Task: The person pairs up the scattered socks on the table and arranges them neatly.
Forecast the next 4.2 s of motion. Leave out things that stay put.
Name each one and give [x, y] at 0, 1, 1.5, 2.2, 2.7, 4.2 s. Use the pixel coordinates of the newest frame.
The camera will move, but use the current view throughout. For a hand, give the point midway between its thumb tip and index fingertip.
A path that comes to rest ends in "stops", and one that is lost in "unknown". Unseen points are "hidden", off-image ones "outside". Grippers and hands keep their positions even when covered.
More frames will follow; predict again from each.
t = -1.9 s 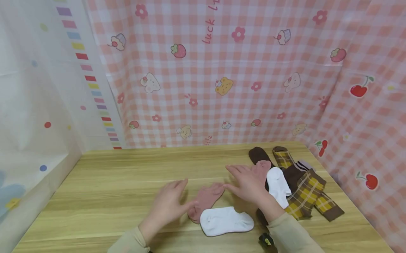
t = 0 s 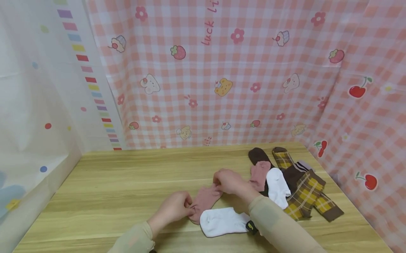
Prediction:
pink ankle sock: [206, 199] [199, 181] [201, 164] [203, 161] [203, 168] [204, 171]
left hand: [193, 205] [184, 176] [186, 157] [189, 153] [191, 159] [189, 163]
right hand: [214, 184] [216, 171] [218, 159] [219, 157] [218, 163] [220, 165]

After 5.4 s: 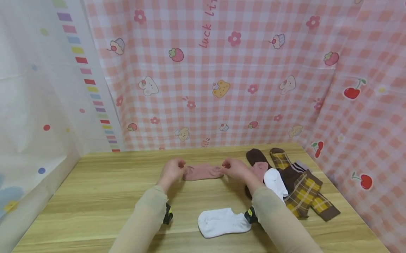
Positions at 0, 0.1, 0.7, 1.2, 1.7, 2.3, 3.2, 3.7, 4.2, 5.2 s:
left hand: [186, 164] [188, 164] [199, 163] [213, 164] [224, 166] [237, 170] [244, 176] [248, 183] stops
right hand: [220, 166] [221, 165] [226, 160] [229, 159] [235, 155] [245, 153] [251, 155] [254, 157] [256, 160] [254, 161]

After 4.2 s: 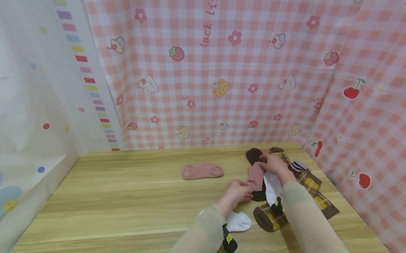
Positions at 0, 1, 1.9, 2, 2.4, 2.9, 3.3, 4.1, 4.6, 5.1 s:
pink ankle sock: [256, 176] [255, 176] [251, 174] [251, 173] [248, 172] [244, 168] [240, 167] [231, 164] [224, 163] [216, 163]
left hand: [248, 184] [248, 185] [244, 180] [242, 178] [238, 174] [230, 169] [223, 164] [212, 161] [205, 159] [198, 158]
right hand: [256, 159] [254, 161] [254, 156] [255, 156] [256, 157] [255, 156] [253, 156] [245, 156] [239, 157] [231, 157]

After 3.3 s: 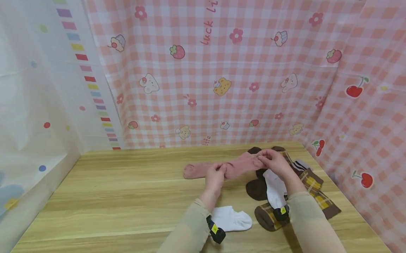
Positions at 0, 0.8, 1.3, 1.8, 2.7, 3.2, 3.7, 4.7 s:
pink ankle sock: [241, 166] [232, 163] [225, 162] [217, 162] [208, 165] [206, 167] stops
left hand: [224, 163] [213, 160] [206, 158] [199, 157] [189, 159] [189, 161] [188, 162] [186, 160]
right hand: [254, 155] [246, 155] [240, 156] [232, 156] [222, 160] [220, 162] [219, 162] [223, 160]

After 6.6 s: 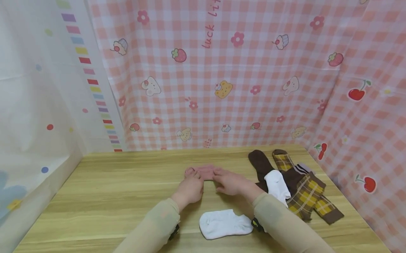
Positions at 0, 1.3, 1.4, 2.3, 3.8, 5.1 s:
pink ankle sock: [207, 171] [205, 163] stops
left hand: [201, 182] [202, 173] [202, 172] [207, 162] [204, 168] [202, 190]
right hand: [214, 180] [212, 169] [212, 169] [214, 165] [229, 167] [235, 194]

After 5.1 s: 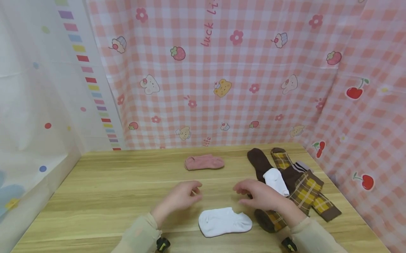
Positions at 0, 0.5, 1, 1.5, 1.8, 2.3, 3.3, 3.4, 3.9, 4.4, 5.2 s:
white ankle sock: [224, 221] [224, 221] [224, 222] [224, 222] [221, 216] [215, 205] [207, 181] stops
left hand: [201, 188] [204, 202] [205, 209] [204, 211] [201, 206] [195, 193] [189, 171] stops
right hand: [234, 193] [236, 204] [237, 211] [239, 213] [236, 207] [230, 196] [220, 174] stops

